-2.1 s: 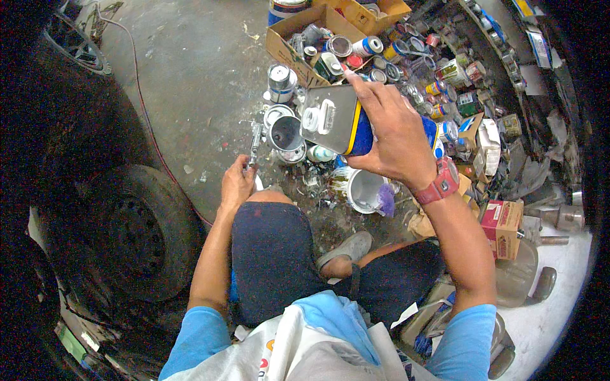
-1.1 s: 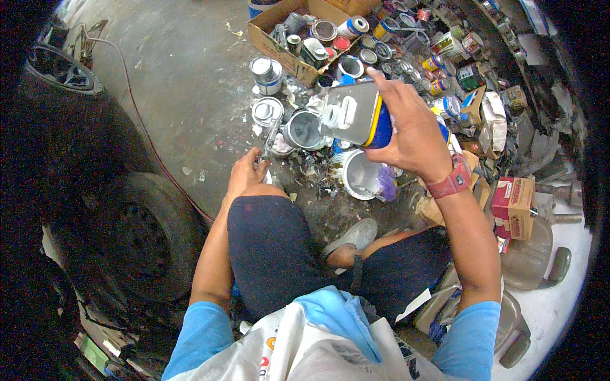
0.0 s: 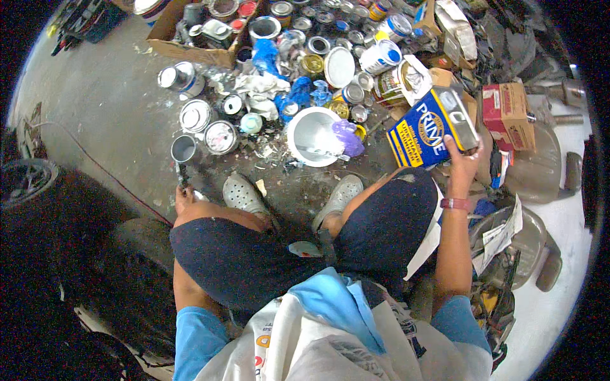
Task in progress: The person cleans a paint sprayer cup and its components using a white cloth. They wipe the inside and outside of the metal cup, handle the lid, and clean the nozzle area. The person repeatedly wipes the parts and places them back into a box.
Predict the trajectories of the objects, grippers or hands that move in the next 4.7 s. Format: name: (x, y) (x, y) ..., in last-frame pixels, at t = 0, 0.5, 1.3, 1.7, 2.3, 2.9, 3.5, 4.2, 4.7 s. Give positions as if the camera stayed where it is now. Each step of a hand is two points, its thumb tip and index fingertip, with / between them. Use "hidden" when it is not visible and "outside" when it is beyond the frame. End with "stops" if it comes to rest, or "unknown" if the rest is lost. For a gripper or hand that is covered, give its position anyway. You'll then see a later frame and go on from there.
blue and yellow Prime thinner can: (431, 129) (406, 143) (420, 150) stops
spray gun with metal cup: (183, 155) (194, 155) (199, 150) (202, 148) (185, 154) (232, 65) (281, 86) (270, 84) (276, 95)
white wiping cloth: (200, 196) (206, 198) (221, 152) (301, 174) (317, 166) (321, 66) (311, 117) (310, 122) (303, 69)
left hand: (190, 186)/(188, 185) (195, 185)/(189, 188) (213, 148)/(204, 131) (201, 175)/(189, 174) (192, 175)/(182, 174) (195, 118)/(181, 96) (224, 122)/(224, 97) (215, 119)/(215, 99) (230, 130)/(229, 103)
right hand: (447, 135)/(472, 131) (412, 150)/(439, 155) (297, 177)/(298, 118) (306, 164)/(303, 158) (321, 155)/(325, 143) (309, 170)/(315, 96) (282, 163)/(293, 130) (311, 124)/(316, 112) (313, 96)/(312, 91)

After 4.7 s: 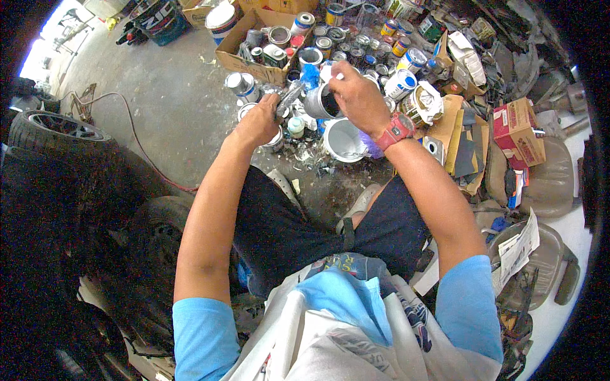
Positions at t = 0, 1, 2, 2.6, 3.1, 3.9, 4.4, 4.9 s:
spray gun with metal cup: (311, 101) (304, 96) (309, 103) (308, 96) (291, 81) (310, 96) (315, 94) (303, 90)
white wiping cloth: (330, 74) (327, 81) (330, 112) (334, 108) (327, 87) (330, 65) (302, 103) (328, 68)
left hand: (275, 119)/(277, 100) (267, 109)/(270, 97) (267, 114)/(272, 101) (277, 111)/(270, 97) (275, 97)/(267, 103) (282, 106)/(264, 103) (285, 106)/(269, 98) (278, 103)/(263, 106)
right hand: (336, 92)/(335, 89) (320, 83)/(324, 81) (328, 129)/(323, 121) (341, 113)/(330, 107) (313, 99)/(330, 71) (344, 43)/(313, 62) (296, 135)/(300, 133) (331, 83)/(335, 52)

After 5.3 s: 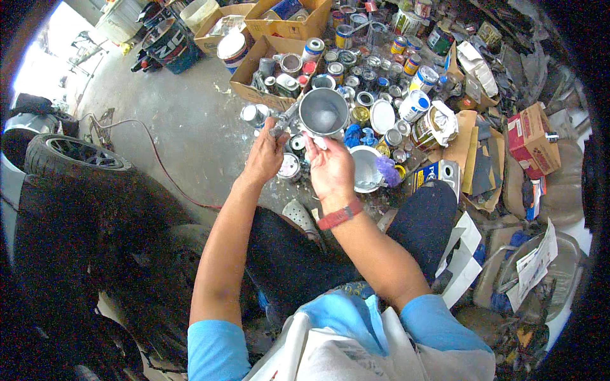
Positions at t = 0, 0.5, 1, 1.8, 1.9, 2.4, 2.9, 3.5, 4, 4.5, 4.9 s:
spray gun with metal cup: (315, 113) (253, 91) (134, 127) (107, 142) (105, 144) (145, 175) (207, 164) (201, 155) (221, 165) (214, 169) (247, 165)
white wiping cloth: (317, 141) (378, 124) (391, 133) (392, 131) (391, 131) (278, 138) (262, 141) (273, 151) (296, 155) (303, 145) (311, 171)
left hand: (285, 136)/(275, 118) (245, 120)/(239, 117) (150, 144)/(155, 147) (123, 162)/(129, 163) (122, 163)/(127, 164) (161, 190)/(165, 186) (211, 189)/(210, 184) (216, 179)/(210, 169) (226, 182)/(221, 167) (221, 192)/(219, 178) (236, 192)/(241, 177)
right hand: (327, 132)/(324, 122) (391, 133)/(387, 119) (395, 136)/(394, 125) (397, 135)/(395, 124) (398, 134)/(396, 123) (283, 129)/(273, 131) (259, 127)/(257, 136) (273, 144)/(276, 153) (285, 130)/(282, 149) (316, 148)/(314, 153) (293, 139)/(300, 158)

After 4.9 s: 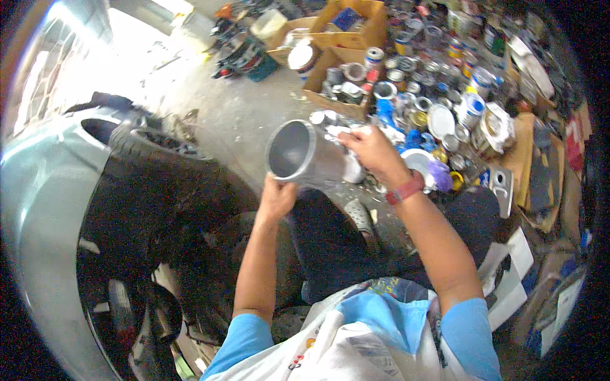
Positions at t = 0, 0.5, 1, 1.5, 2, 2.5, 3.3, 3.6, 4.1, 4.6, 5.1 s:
spray gun with metal cup: (301, 157) (306, 159) (304, 156) (245, 129) (189, 144) (297, 122) (396, 149) (393, 141) (249, 121) (212, 143) (280, 148)
white wiping cloth: (351, 164) (355, 171) (347, 164) (384, 146) (441, 139) (467, 141) (475, 143) (481, 142) (445, 141) (444, 140) (491, 132)
left hand: (291, 178)/(296, 167) (300, 177)/(300, 174) (297, 176)/(300, 170) (250, 151)/(251, 150) (196, 161)/(202, 164) (282, 153)/(280, 147) (353, 161)/(383, 145) (353, 155)/(365, 131) (247, 146)/(254, 147) (219, 163)/(227, 162) (284, 169)/(288, 177)
right hand: (334, 135)/(343, 153) (338, 155)/(349, 159) (338, 151)/(352, 154) (384, 138)/(391, 145) (451, 119)/(446, 126) (483, 124)/(473, 123) (491, 128)/(482, 127) (496, 129)/(486, 126) (453, 132)/(451, 123) (454, 128)/(452, 120) (498, 133)/(502, 125)

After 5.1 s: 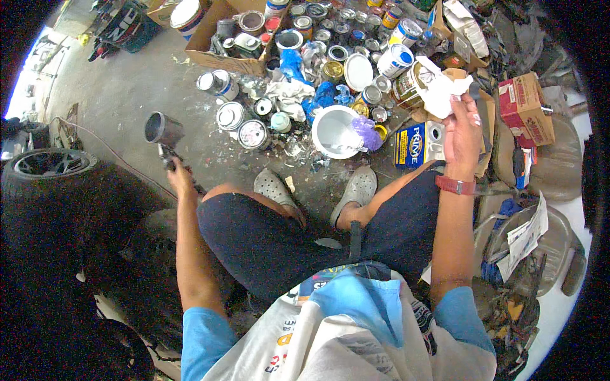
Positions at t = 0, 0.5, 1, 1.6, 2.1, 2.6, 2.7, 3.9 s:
spray gun with metal cup: (165, 134) (203, 140) (211, 139) stops
white wiping cloth: (442, 94) (407, 85) (436, 81) (428, 88) (425, 80) (383, 72) (357, 105) (337, 148)
round white sprayer cup lid: hidden hidden hidden hidden hidden (368, 58) (338, 89) (320, 154)
left hand: (175, 155)/(181, 162) (212, 164)/(211, 165) (216, 165)/(211, 165) (214, 181)/(199, 181) (177, 192)/(175, 188) (316, 81)/(311, 66) (311, 73)/(325, 66) (297, 137)/(319, 123)
right hand: (453, 97)/(454, 88) (416, 83)/(422, 75) (442, 78)/(448, 74) (429, 93)/(432, 83) (428, 76)/(433, 72) (389, 77)/(395, 67) (365, 112)/(374, 99) (346, 164)/(333, 151)

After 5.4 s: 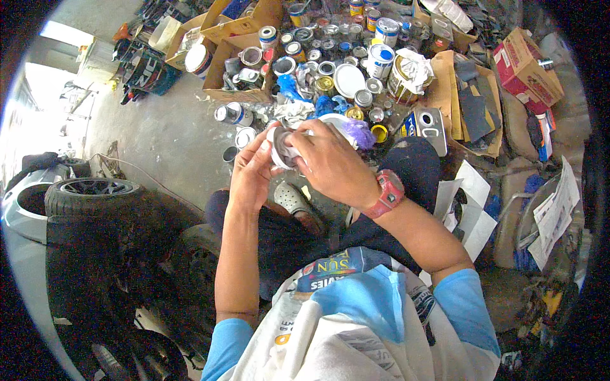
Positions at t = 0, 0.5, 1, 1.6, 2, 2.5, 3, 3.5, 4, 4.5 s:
white wiping cloth: (294, 150) (299, 153) (291, 140) (295, 166) (302, 170) (288, 164) (305, 162) (313, 136) (309, 163) (315, 167)
round white sprayer cup lid: (280, 148) (288, 142) (276, 154) (284, 154) (289, 149) (278, 152) (292, 149) (289, 151) (295, 154) (303, 164)
left hand: (266, 143)/(278, 127) (284, 152)/(283, 128) (252, 142)/(275, 130) (269, 146)/(281, 133) (287, 153)/(285, 130) (260, 143)/(280, 137) (300, 161)/(287, 131) (296, 159)/(282, 134) (301, 170)/(287, 135) (311, 183)/(294, 139)
right hand: (299, 156)/(289, 139) (297, 148)/(300, 139) (289, 151)/(291, 143) (305, 164)/(298, 157) (305, 160)/(303, 155) (296, 175)/(293, 160) (303, 161)/(299, 152) (315, 138)/(318, 130) (309, 160)/(313, 156) (309, 151)/(318, 139)

